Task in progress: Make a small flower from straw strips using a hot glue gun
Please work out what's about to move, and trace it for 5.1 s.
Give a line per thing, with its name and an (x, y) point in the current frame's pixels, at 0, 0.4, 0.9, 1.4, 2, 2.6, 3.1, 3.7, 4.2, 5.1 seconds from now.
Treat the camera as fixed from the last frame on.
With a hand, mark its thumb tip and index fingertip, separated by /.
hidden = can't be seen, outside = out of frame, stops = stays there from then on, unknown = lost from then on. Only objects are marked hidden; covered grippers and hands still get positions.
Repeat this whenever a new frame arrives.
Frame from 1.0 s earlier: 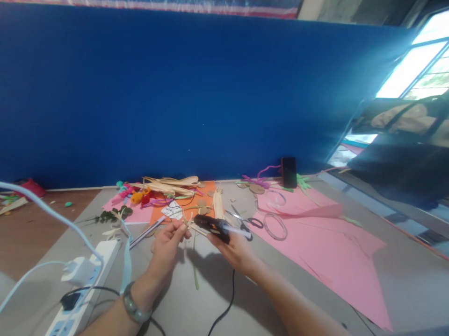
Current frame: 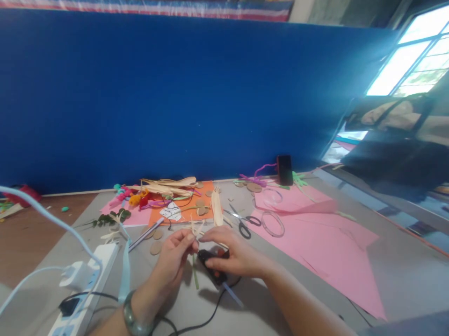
left hand: (194, 233)/(192, 244) (196, 233)/(195, 244) (196, 237)/(196, 244) (199, 238)/(198, 249) (199, 239)/(196, 251) (198, 239)/(197, 249) (197, 242)/(197, 251) (196, 245)/(197, 253) (196, 245)/(197, 253) (196, 244)/(198, 250)
right hand: (209, 264)/(202, 246) (205, 236)/(203, 237) (203, 239)/(204, 242) (202, 240)/(205, 243) (201, 242)/(204, 243) (201, 243)/(204, 242) (201, 245)/(202, 247) (200, 244)/(203, 247) (201, 244)/(203, 248) (203, 241)/(204, 246)

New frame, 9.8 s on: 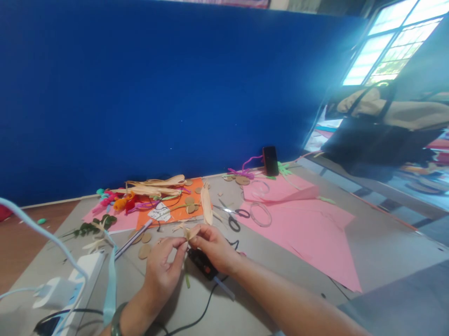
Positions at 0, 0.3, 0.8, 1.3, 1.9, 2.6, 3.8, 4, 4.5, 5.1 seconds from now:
left hand: (184, 245)/(186, 244) (183, 243)/(183, 238) (170, 237)/(176, 252) (179, 242)/(179, 242) (170, 233)/(181, 249) (182, 237)/(182, 229) (180, 242)/(180, 242) (178, 244)/(179, 241) (186, 244)/(186, 245) (189, 248)/(183, 249)
right hand: (190, 238)/(193, 242) (194, 233)/(198, 235) (192, 237)/(196, 240) (194, 234)/(198, 237) (194, 233)/(198, 238) (192, 241)/(195, 244) stops

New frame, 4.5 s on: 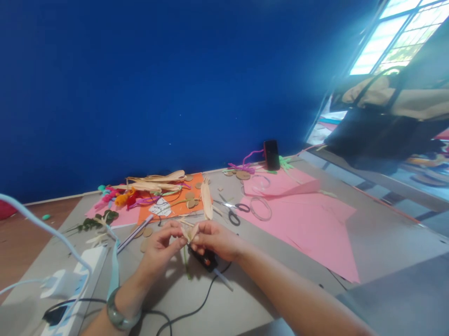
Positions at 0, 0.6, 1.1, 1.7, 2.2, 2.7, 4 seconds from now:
left hand: (186, 238)/(185, 239) (189, 242)/(183, 242) (185, 238)/(183, 244) (184, 235)/(180, 243) (186, 237)/(182, 244) (183, 233)/(176, 241) (186, 235)/(182, 242)

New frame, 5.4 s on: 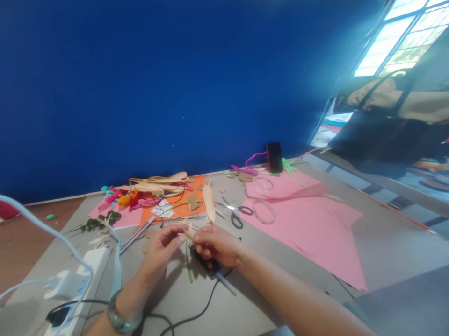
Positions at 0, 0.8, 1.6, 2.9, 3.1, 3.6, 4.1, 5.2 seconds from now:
left hand: (184, 235)/(185, 230) (190, 243)/(187, 232) (191, 243)/(186, 234) (189, 240)/(183, 229) (189, 238)/(182, 229) (189, 238)/(182, 229) (189, 237)/(182, 229) (192, 244)/(189, 243)

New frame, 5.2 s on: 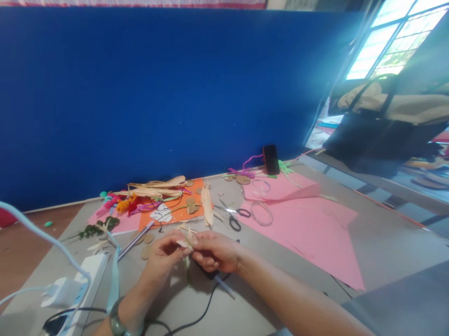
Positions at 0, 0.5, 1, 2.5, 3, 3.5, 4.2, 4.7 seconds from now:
small straw flower: (188, 242) (186, 241) (187, 237) (188, 236) (188, 235) (184, 230) stops
left hand: (189, 248)/(187, 247) (190, 249)/(186, 248) (184, 241)/(185, 241) (186, 235)/(194, 243) (188, 237)/(192, 245) (182, 233)/(188, 236) (184, 234)/(187, 237) (183, 235)/(184, 233)
right hand: (191, 242)/(196, 247) (190, 243)/(195, 248) (191, 235)/(192, 241) (193, 241)/(193, 240) (192, 236)/(193, 238) (194, 227)/(194, 220) (188, 227)/(196, 230) (189, 226)/(197, 228)

